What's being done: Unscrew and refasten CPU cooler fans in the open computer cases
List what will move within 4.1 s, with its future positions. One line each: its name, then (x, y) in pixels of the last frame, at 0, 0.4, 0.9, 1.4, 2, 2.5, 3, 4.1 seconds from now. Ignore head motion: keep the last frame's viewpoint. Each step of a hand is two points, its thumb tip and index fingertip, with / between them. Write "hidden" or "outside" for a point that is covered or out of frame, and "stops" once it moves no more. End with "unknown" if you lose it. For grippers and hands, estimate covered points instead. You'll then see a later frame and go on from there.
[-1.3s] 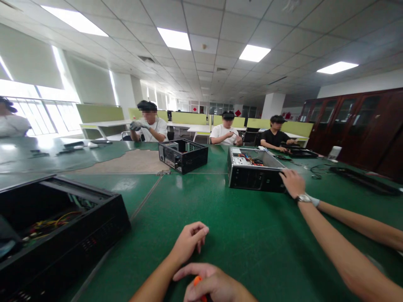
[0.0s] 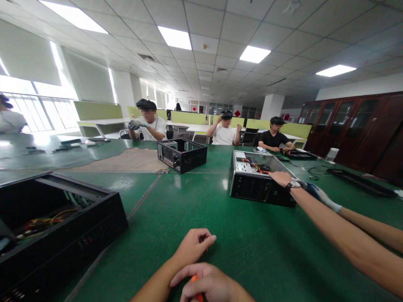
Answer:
orange and black screwdriver: (197, 287) (197, 284) (201, 287) (202, 288) outside outside hidden outside
silver-edged computer case with red graphics card: (261, 178) (261, 178) (261, 178) (261, 178) (261, 178) (261, 178) (353, 293) (236, 250)
left hand: (217, 237)/(211, 248) (217, 236)/(211, 247) (218, 236)/(212, 246) (218, 235)/(211, 245) (209, 268)/(201, 279) (182, 277)/outside (121, 272)/(140, 281) outside
right hand: (189, 300)/(171, 287) (190, 297)/(173, 283) (189, 293)/(174, 281) (195, 288)/(174, 281) outside outside outside outside

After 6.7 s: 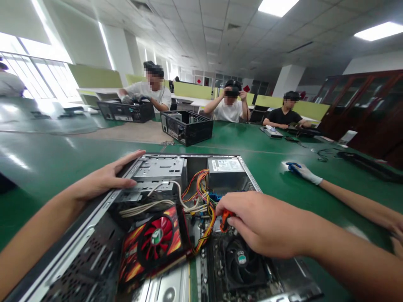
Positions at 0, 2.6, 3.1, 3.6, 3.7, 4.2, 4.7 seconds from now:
orange and black screwdriver: (225, 220) hidden hidden (179, 237) (188, 241) (217, 258) (204, 218)
silver-edged computer case with red graphics card: (173, 235) hidden outside (22, 196) stops

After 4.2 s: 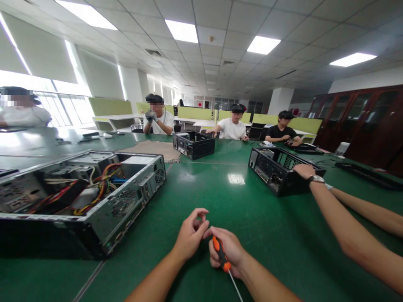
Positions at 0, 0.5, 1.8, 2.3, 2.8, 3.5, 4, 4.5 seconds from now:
orange and black screwdriver: (225, 263) (212, 225) (207, 236) hidden hidden outside (246, 202) (229, 215)
black computer case with dark cooler fan: (279, 171) (279, 171) (279, 171) (279, 171) (279, 171) (251, 205) (229, 267) (224, 274)
left hand: (209, 221)/(208, 214) (205, 218)/(209, 218) (202, 223)/(210, 228) (202, 222)/(208, 221) (208, 220)/(210, 217) (225, 187)/(218, 207) (173, 262)/(160, 297) (165, 274)/outside
right hand: (211, 228)/(204, 234) (210, 230)/(207, 228) (200, 240)/(198, 245) unknown

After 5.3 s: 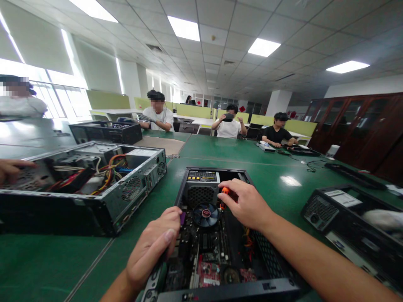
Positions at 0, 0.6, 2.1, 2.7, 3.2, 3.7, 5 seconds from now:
orange and black screwdriver: (224, 196) (207, 202) (265, 187) (239, 194) (221, 184) (228, 211) (197, 230)
black computer case with dark cooler fan: (220, 239) (218, 242) hidden (71, 187) stops
black computer case with teal cooler fan: (356, 231) (356, 231) (266, 191) (262, 202) (211, 256) (216, 251) (202, 259)
right hand: (222, 196)/(219, 190) (210, 198)/(201, 191) (260, 189)/(265, 186) (236, 201)/(240, 205) (216, 194)/(210, 188) (228, 207)/(221, 203) (202, 231)/(188, 227)

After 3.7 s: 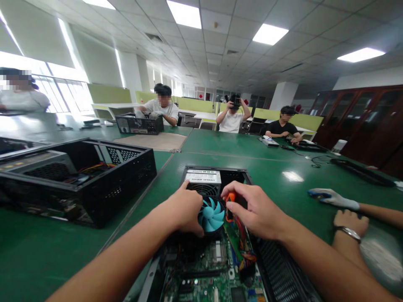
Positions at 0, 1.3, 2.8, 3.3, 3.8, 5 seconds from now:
orange and black screwdriver: (230, 206) (198, 225) hidden hidden hidden (211, 228)
black computer case with teal cooler fan: (217, 247) (203, 257) (217, 225) (218, 222) hidden (202, 140)
left hand: (203, 231)/(198, 215) (176, 185)/(180, 209) (165, 186)/(174, 187) (174, 189)/(179, 187) (162, 187)/(168, 186) (186, 197)/(185, 195)
right hand: (230, 203)/(222, 198) (203, 226)/(189, 222) (321, 191)/(304, 194) (317, 194)/(308, 195) unknown

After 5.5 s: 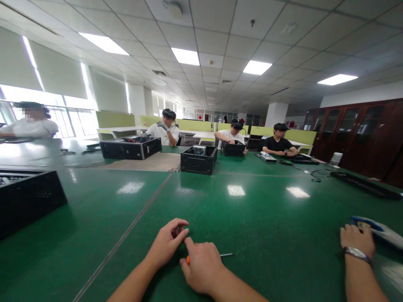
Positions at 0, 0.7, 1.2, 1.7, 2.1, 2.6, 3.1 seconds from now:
left hand: (188, 230)/(190, 226) (185, 245)/(190, 220) (186, 248)/(192, 223) (191, 238)/(194, 224) (199, 234)/(200, 231) stops

